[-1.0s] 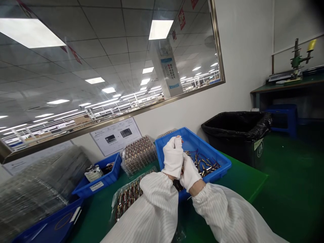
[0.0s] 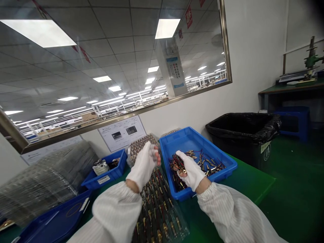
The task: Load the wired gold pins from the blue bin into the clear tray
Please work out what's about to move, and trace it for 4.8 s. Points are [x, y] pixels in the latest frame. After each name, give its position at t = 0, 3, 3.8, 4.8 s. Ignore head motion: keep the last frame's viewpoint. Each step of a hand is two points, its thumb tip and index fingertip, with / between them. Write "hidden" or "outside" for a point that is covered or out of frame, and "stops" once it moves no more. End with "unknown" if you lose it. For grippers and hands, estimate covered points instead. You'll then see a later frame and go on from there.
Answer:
bunch of wired gold pins: [178, 165] [121, 208] [125, 204] [130, 206]
right hand: [178, 153]/[178, 159] [120, 228]/[110, 212] [128, 214]/[132, 182] [127, 217]/[129, 193]

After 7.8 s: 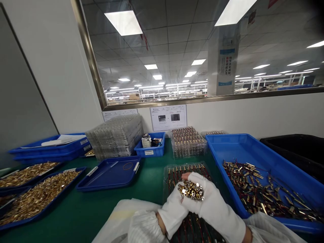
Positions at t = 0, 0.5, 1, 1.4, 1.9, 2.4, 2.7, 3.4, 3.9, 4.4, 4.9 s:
bunch of wired gold pins: [191, 190] [192, 194] [192, 197] [192, 198] [192, 201] [193, 203] [193, 201] [193, 198] [194, 199] [192, 197] [189, 193]
left hand: [193, 194]/[195, 187] [192, 195]/[193, 190] [195, 190]/[198, 191] [196, 192]/[197, 196] [193, 191]/[196, 191] [198, 200]/[200, 198] [194, 197]/[198, 198] [194, 195]/[197, 192] [194, 196]/[197, 194] [194, 194]/[197, 190] unknown
right hand: [186, 200]/[183, 181] [187, 202]/[183, 184] [190, 206]/[181, 186] [189, 208]/[180, 184] [190, 210]/[181, 194] [190, 212]/[181, 203] [189, 208]/[182, 201] [188, 207]/[182, 200] [189, 208]/[183, 203] [187, 208]/[181, 187] [187, 205]/[183, 179]

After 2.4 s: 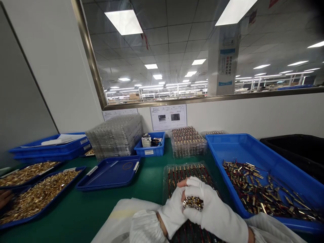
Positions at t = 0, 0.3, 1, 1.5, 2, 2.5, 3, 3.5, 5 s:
bunch of wired gold pins: [193, 202] [193, 201] [193, 198] [194, 198] [192, 196] [189, 192] [186, 194] [187, 193] [189, 181]
left hand: [197, 199]/[200, 197] [194, 196]/[198, 197] [194, 195]/[197, 191] [194, 195]/[197, 194] [194, 193]/[196, 189] unknown
right hand: [190, 212]/[181, 203] [189, 208]/[182, 201] [188, 206]/[181, 199] [188, 207]/[183, 202] [187, 208]/[181, 187] [187, 205]/[183, 179] [193, 193]/[184, 183] [198, 192]/[191, 176] [206, 168]/[195, 161]

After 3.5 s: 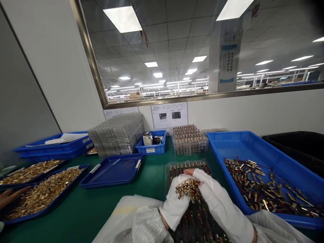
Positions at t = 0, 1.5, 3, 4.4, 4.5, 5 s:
bunch of wired gold pins: [188, 190] [191, 178] [196, 188] [199, 186] stops
left hand: [193, 188]/[200, 183] [201, 188]/[205, 188] [205, 206]/[210, 206] [207, 201]/[211, 198] stops
right hand: [200, 188]/[192, 173] [208, 165]/[197, 159] unknown

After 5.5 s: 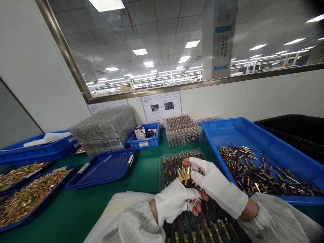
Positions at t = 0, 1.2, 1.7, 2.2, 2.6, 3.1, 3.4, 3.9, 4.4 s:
bunch of wired gold pins: [188, 178] [189, 178] [186, 180] [185, 187] [184, 188] [184, 189] [180, 168] [182, 168] [187, 173]
left hand: [203, 193]/[206, 190] [206, 195]/[208, 202] [193, 190]/[191, 174] unknown
right hand: [190, 173]/[184, 161] [187, 185]/[183, 159] [184, 197]/[180, 162] [182, 204]/[175, 177] [180, 203]/[175, 187] [182, 207]/[174, 177] [187, 179]/[188, 153] [193, 167]/[189, 155] [201, 172]/[199, 166]

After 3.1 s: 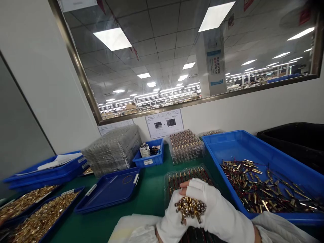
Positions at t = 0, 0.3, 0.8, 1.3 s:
bunch of wired gold pins: [190, 208] [184, 186] [186, 186] [192, 190]
left hand: [188, 201]/[187, 203] [193, 190]/[198, 199] [194, 188]/[192, 193] [199, 195]/[196, 201]
right hand: [188, 226]/[179, 195] [192, 197]/[191, 169] [197, 184]/[193, 172] [204, 189]/[203, 183]

